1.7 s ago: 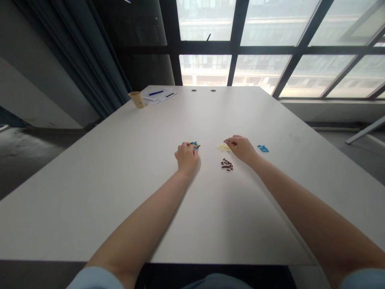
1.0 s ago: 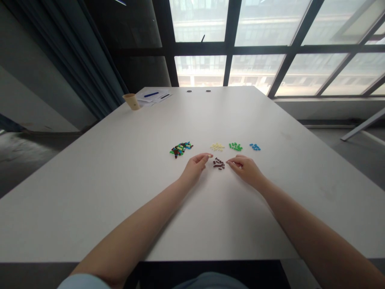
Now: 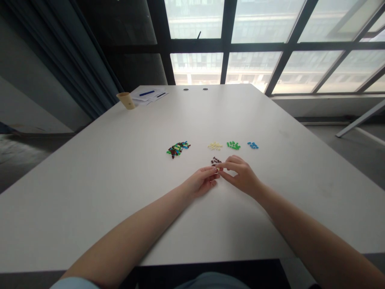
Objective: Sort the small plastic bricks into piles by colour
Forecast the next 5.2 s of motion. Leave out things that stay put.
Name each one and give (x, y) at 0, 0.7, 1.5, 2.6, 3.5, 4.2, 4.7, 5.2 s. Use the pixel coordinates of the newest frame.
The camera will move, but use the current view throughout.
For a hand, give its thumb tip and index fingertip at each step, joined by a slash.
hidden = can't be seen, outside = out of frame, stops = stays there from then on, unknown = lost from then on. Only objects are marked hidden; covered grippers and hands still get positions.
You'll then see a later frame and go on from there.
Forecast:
small pale yellow brick: (217, 169) (220, 143) hidden hidden hidden hidden hidden hidden
long pale yellow brick: hidden hidden hidden (178, 146) (218, 172) (220, 142) (211, 143) hidden
left hand: (219, 169)/(221, 170) (224, 200)/(229, 199) (224, 199)/(228, 199) (183, 147)/(179, 146) (215, 173)/(222, 174) (218, 172)/(224, 175) (216, 171)/(223, 177) (198, 152)/(199, 157)
right hand: (220, 171)/(215, 170) (222, 142)/(221, 142) (225, 142)/(221, 142) (232, 162)/(227, 161) (227, 174)/(221, 169) (220, 142)/(219, 143) (209, 142)/(208, 143) (210, 134)/(212, 140)

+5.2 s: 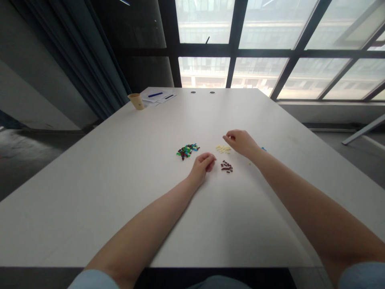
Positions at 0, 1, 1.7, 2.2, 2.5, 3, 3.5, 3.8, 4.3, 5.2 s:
pale yellow brick: hidden hidden (226, 166) (228, 167) (229, 169) (232, 155) (230, 145) hidden hidden hidden
left hand: (214, 155)/(214, 160) (193, 148)/(194, 148) (225, 169)/(224, 162) (226, 172)/(226, 166) (226, 173)/(227, 168) (218, 163)/(214, 165) (213, 163)/(205, 169) (210, 158)/(203, 165) (192, 149)/(195, 143) (195, 152)/(196, 151)
right hand: (224, 137)/(226, 143) (243, 169)/(254, 177) unknown

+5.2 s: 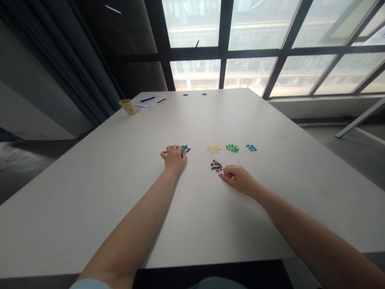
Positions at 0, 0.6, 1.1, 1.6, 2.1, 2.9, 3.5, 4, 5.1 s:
small pale yellow brick: hidden hidden (209, 164) (211, 165) (208, 166) (207, 151) hidden hidden hidden
left hand: (183, 154)/(184, 152) (189, 150)/(190, 149) (208, 166)/(208, 162) (208, 167)/(208, 163) (208, 167)/(204, 163) (201, 165)/(201, 169) (177, 154)/(180, 154) (186, 156)/(189, 156) (199, 159)/(201, 156)
right hand: (221, 175)/(233, 179) (222, 175)/(233, 178) (222, 174)/(233, 178) (219, 170)/(216, 169) (212, 165)/(210, 167) (208, 151)/(209, 152) (219, 164)/(219, 165) (224, 165)/(223, 164) (225, 166)/(222, 165)

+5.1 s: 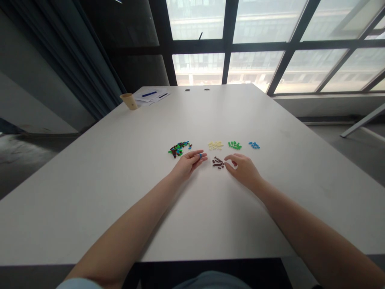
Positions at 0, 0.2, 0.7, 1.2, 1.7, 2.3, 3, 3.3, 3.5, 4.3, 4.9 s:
blue brick: (200, 156) (205, 160) (213, 169) (214, 171) (246, 145) (258, 147) hidden hidden hidden hidden hidden
green brick: hidden hidden hidden hidden hidden hidden hidden hidden (180, 147) (211, 161) (212, 164)
left hand: (201, 156)/(203, 152) (203, 161)/(208, 156) (214, 170)/(219, 166) (212, 169)/(217, 162) (207, 159)/(208, 155) (190, 150)/(190, 147) (182, 152)/(183, 150) (181, 152)/(183, 151) (181, 150)/(185, 147) (210, 164)/(214, 163) (213, 165)/(215, 163)
right hand: (227, 163)/(224, 162) (226, 163)/(224, 162) (227, 163)/(224, 162) (221, 170)/(215, 166) (247, 147)/(244, 146) (259, 148)/(258, 146) (226, 169)/(235, 174) stops

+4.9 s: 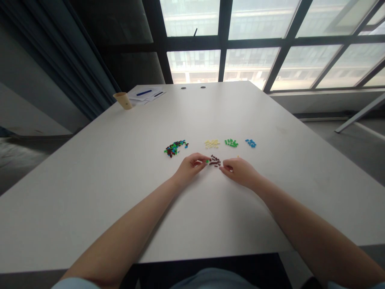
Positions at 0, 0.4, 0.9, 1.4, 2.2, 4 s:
green brick: (208, 162) (212, 169) (229, 155) (241, 146) hidden hidden
left hand: (208, 163)/(210, 161) (213, 171)/(216, 170) (214, 173)/(215, 176) (195, 151)/(197, 151) (171, 149)/(173, 147) (209, 168)/(200, 155)
right hand: (222, 168)/(229, 173) (217, 170)/(211, 167) (215, 174)/(209, 173) (241, 145)/(241, 145) (233, 156)/(233, 160) unknown

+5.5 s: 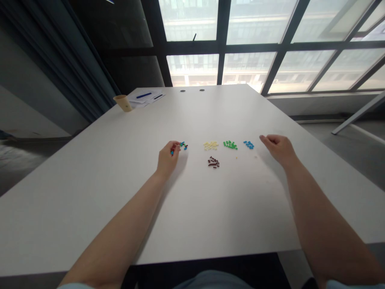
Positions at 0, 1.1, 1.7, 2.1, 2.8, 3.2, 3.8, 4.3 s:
tiny dark plastic piece: hidden (198, 157) (210, 170) (212, 173) (258, 157) hidden hidden hidden
left hand: (180, 147)/(181, 145) (196, 159)/(197, 159) (210, 172)/(211, 173) (213, 174)/(214, 175) (210, 166)/(210, 168) (211, 168)/(211, 170) (170, 153)/(172, 151) (172, 154)/(173, 153)
right hand: (258, 139)/(267, 149) (227, 164)/(242, 166) (224, 164)/(231, 169) (216, 175)/(213, 175) (257, 157)/(259, 157) (258, 157)/(260, 157) (237, 162)/(250, 161) (234, 164)/(246, 164)

